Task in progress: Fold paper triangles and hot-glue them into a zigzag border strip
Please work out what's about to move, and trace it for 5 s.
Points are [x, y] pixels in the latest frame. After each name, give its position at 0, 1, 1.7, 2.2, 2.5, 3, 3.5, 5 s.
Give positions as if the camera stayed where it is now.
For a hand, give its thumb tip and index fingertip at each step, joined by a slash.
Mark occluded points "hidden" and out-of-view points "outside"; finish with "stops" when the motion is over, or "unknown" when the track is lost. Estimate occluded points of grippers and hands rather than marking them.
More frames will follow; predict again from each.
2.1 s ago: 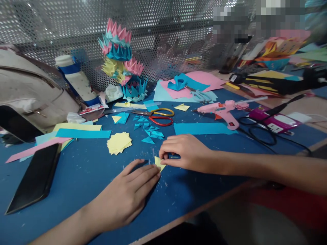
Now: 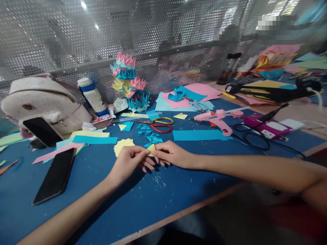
folded yellow paper triangle: [152, 150] [155, 147] [154, 147] [154, 148] [155, 149] [155, 151] [155, 150] [164, 125]
left hand: [154, 149]/[155, 159] [145, 142]/[149, 151] [149, 148]/[147, 152] [148, 148]/[147, 153] [148, 151]/[147, 154] [152, 152]/[148, 157] [152, 151]/[148, 157] [145, 147]/[145, 149]
right hand: [150, 152]/[158, 160] [155, 148]/[163, 159] [155, 149]/[163, 160] [154, 150]/[163, 161] [154, 151]/[163, 163] [154, 153]/[163, 164] [154, 150]/[162, 162] [214, 127]/[218, 126]

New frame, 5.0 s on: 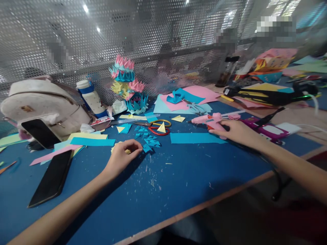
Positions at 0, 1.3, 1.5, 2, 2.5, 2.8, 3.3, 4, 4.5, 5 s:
pink hot glue gun: [213, 122] [164, 134] [164, 135] [164, 134] [164, 134] [164, 134] [164, 134] [165, 133] [165, 135] [164, 136]
folded blue paper triangle: [146, 148] [137, 151] stops
left hand: [142, 149]/[142, 151] [131, 151]/[132, 153] stops
right hand: [211, 130]/[214, 128] [166, 140]/[177, 149] [165, 140]/[182, 152] [166, 140]/[182, 151] [165, 139]/[182, 151] [164, 140]/[181, 151] [165, 140]/[181, 150] [171, 131]/[170, 148] [170, 133]/[174, 149] [169, 134]/[172, 150]

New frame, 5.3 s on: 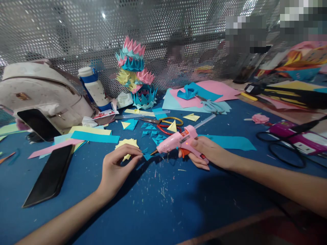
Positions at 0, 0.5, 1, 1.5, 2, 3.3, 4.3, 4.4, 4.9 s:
pink hot glue gun: [182, 140] [182, 138] [180, 141] [181, 139] [182, 139] [189, 134] [233, 123] stops
left hand: [140, 155]/[142, 158] [140, 155]/[143, 158] [140, 155]/[142, 158] [140, 155]/[142, 158] [140, 155]/[143, 158] [142, 156]/[143, 159] [129, 141]/[131, 139] [125, 136]/[127, 133] [130, 146]/[128, 141]
right hand: [187, 141]/[181, 157] [188, 137]/[190, 154] [185, 141]/[189, 158] [185, 139]/[186, 156] [186, 139]/[191, 155] [191, 134]/[185, 149] [237, 131]/[244, 134] [250, 137]/[251, 134] [212, 157]/[207, 156]

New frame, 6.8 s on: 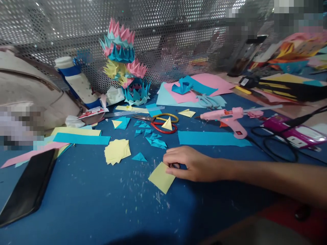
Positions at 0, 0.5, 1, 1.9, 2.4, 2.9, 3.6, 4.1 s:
yellow paper square: [162, 177] [162, 178] [161, 175] [160, 171] [163, 182] [168, 193] [162, 193] [162, 193]
right hand: [166, 170]/[177, 172] [163, 167]/[175, 172] [164, 170]/[173, 172] [165, 165]/[168, 166] [172, 184]/[171, 186] [176, 199]/[179, 194] [154, 184]/[162, 180] [155, 183]/[161, 179]

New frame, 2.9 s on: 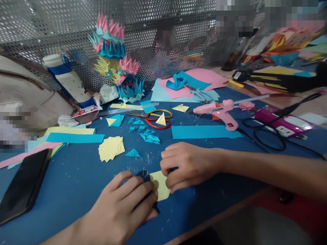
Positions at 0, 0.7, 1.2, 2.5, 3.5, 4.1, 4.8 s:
yellow paper square: [160, 185] [155, 185] [154, 185] [154, 181] [154, 183] [156, 181] [157, 178]
left hand: [158, 206]/[159, 195] [153, 229]/[155, 200] [148, 217]/[152, 194] [142, 201]/[158, 190] [138, 211]/[157, 197] [143, 210]/[160, 191] [141, 209]/[160, 191]
right hand: [168, 190]/[172, 185] [148, 178]/[156, 174] [149, 177]/[155, 172] [150, 173]/[155, 174] [151, 173]/[155, 173] [152, 173]/[150, 169] [175, 169]/[177, 174]

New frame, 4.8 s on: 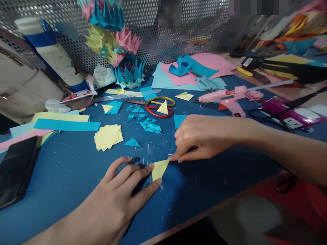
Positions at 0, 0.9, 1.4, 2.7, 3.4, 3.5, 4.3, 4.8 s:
yellow paper square: [159, 169] [157, 176] [158, 173] [155, 174] stops
left hand: [142, 199]/[162, 182] [140, 187]/[160, 181] [145, 195]/[162, 186] [145, 199]/[166, 183] [145, 197]/[165, 183] [146, 201]/[164, 185] [149, 210]/[165, 187] [146, 201]/[166, 184]
right hand: [178, 160]/[180, 164] [160, 170]/[163, 182] [167, 181]/[160, 175] [151, 172]/[157, 166] [151, 170]/[155, 167] [151, 170]/[155, 167] [152, 169]/[155, 164] [162, 173]/[160, 169]

